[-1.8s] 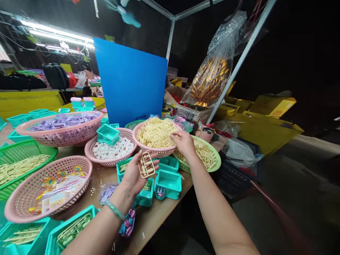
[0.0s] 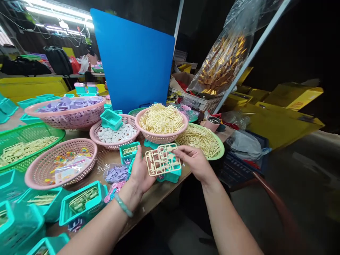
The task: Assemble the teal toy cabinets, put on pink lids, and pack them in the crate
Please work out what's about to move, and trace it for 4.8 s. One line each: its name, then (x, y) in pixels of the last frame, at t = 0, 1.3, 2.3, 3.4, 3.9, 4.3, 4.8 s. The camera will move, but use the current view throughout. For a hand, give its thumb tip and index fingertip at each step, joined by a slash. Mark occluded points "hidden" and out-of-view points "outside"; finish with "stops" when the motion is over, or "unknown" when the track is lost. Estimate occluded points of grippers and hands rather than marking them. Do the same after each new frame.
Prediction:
cream plastic parts frame stack: (156, 162) (128, 154) (66, 222) outside outside outside outside
sticker packet: hidden hidden hidden (48, 180) (48, 180) (55, 179) outside
left hand: (142, 146)/(164, 147) (111, 143)/(132, 138) (65, 199)/(76, 187) outside outside outside outside
right hand: (173, 150)/(172, 153) (139, 127)/(139, 128) (63, 192)/(58, 193) outside (39, 173)/(46, 168) (55, 164)/(64, 164) outside

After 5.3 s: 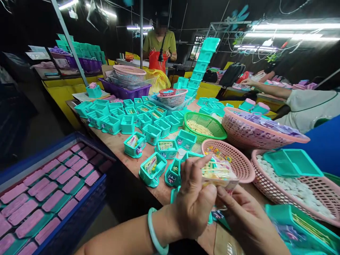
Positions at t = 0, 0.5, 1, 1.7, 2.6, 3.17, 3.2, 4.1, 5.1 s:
cream plastic parts frame stack: (215, 171) (197, 139) (201, 132) (179, 142) (237, 146) (250, 130) (246, 126) hidden hidden
sticker packet: (222, 174) (197, 141) (200, 131) (183, 140) hidden hidden hidden hidden hidden
teal toy cabinet: (151, 134) (151, 134) (160, 118) (177, 140) (264, 154) (276, 137) (269, 133) (244, 128) (218, 118)
left hand: (213, 189)/(213, 158) (152, 132)/(154, 127) (158, 119)/(160, 112) (177, 155)/(176, 122) (255, 161)/(234, 124) (266, 131)/(242, 118) (261, 125)/(236, 116) (227, 115)/(221, 120) (205, 111)/(208, 118)
right hand: (216, 186)/(203, 172) (199, 140)/(193, 138) (202, 129)/(195, 130) (188, 143)/(185, 146) (235, 178)/(242, 139) (282, 134)/(276, 127) (285, 130)/(279, 124) (294, 122)/(296, 122) (248, 99)/(250, 99)

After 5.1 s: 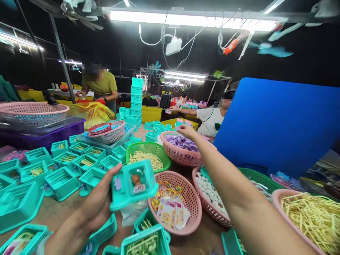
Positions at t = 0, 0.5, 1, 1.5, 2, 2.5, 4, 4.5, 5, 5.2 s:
cream plastic parts frame stack: hidden (156, 206) outside outside outside outside outside outside outside outside
teal toy cabinet: (133, 184) (166, 230) outside outside outside outside outside outside outside hidden
left hand: (128, 166)/(138, 168) (162, 227)/(151, 190) outside outside unknown
right hand: (174, 129)/(176, 128) outside unknown

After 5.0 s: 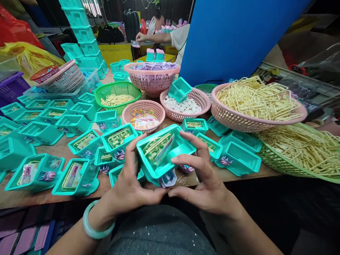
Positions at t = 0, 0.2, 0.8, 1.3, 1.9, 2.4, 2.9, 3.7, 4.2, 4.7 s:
cream plastic parts frame stack: (157, 147) (159, 153) (154, 151) (157, 153) (159, 154) (162, 157) (170, 166) (166, 153) (153, 138) (158, 162)
sticker packet: (165, 151) (166, 155) (161, 155) (165, 156) (167, 155) (170, 160) (175, 170) (174, 155) (160, 137) (164, 155)
teal toy cabinet: (165, 154) (167, 158) (162, 157) (165, 159) (167, 159) (173, 164) (182, 177) (175, 158) (163, 141) (164, 157)
purple plastic dispenser piece: (168, 179) (170, 190) (164, 192) (167, 191) (170, 190) (170, 192) (179, 210) (170, 185) (169, 161) (190, 166)
left hand: (166, 189)/(145, 136) (165, 201)/(147, 143) (162, 188)/(147, 140) (160, 195)/(148, 142) (168, 215)/(149, 140) (174, 211)/(151, 142) (172, 218)/(152, 146) (165, 192)/(154, 138) unknown
right hand: (168, 193)/(170, 162) (168, 201)/(171, 173) (174, 193)/(167, 199) (175, 187)/(169, 193) (167, 194)/(176, 178) (171, 197)/(190, 139) (170, 214)/(197, 146) (170, 189)/(196, 135) (160, 171)/(173, 154) (186, 174)/(186, 156)

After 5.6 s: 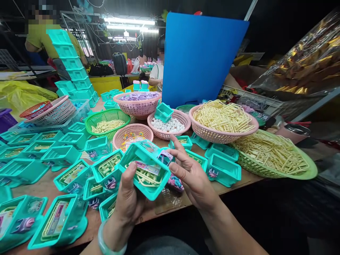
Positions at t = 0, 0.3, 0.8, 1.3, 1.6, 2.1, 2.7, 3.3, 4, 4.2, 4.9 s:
cream plastic parts frame stack: (144, 176) (144, 176) (133, 186) outside outside outside outside outside outside outside outside
sticker packet: (148, 169) (146, 168) (138, 178) (143, 252) outside outside outside (150, 247) (153, 253) (154, 250) outside
teal toy cabinet: (147, 169) (145, 168) (139, 180) outside outside outside outside outside outside outside outside
purple plastic dispenser piece: (166, 157) (164, 160) (160, 181) outside outside outside outside outside outside outside outside
left hand: (137, 159)/(144, 149) (136, 157)/(140, 149) (129, 159)/(142, 162) outside/(142, 207) outside/(155, 221) outside/(151, 229) outside/(158, 220) outside/(147, 216) outside/(151, 219) outside/(152, 218) outside/(153, 220)
right hand: (168, 165)/(163, 154) (167, 166)/(163, 158) (159, 203)/(153, 176) outside outside outside outside outside outside outside outside

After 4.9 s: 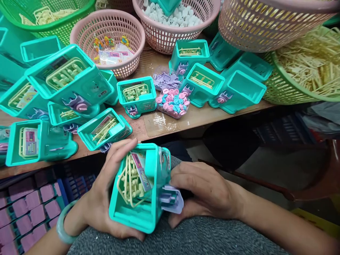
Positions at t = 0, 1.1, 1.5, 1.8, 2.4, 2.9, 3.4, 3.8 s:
cream plastic parts frame stack: (132, 181) (137, 177) (139, 176) (139, 176) (138, 176) (138, 176) stops
sticker packet: (141, 172) (144, 167) (146, 167) (147, 167) (145, 167) (146, 167) (147, 166) (147, 164)
teal toy cabinet: (139, 186) (142, 178) (143, 178) (144, 178) (143, 177) (144, 176) stops
purple plastic dispenser piece: (172, 200) (169, 189) (169, 188) (172, 188) (173, 185) (175, 182) (174, 181) (173, 178)
left hand: (141, 247)/(137, 141) (152, 233)/(140, 138) (154, 227)/(142, 139) (155, 226)/(143, 139) (152, 216)/(143, 140) (153, 214)/(144, 140) (156, 209)/(146, 138) (154, 209)/(146, 138)
right hand: (165, 216)/(170, 192) (174, 200)/(167, 184) (172, 195)/(170, 185) (174, 198)/(167, 183) (174, 202)/(168, 180) (176, 195)/(169, 174) (174, 196)/(169, 174) (173, 186)/(168, 171)

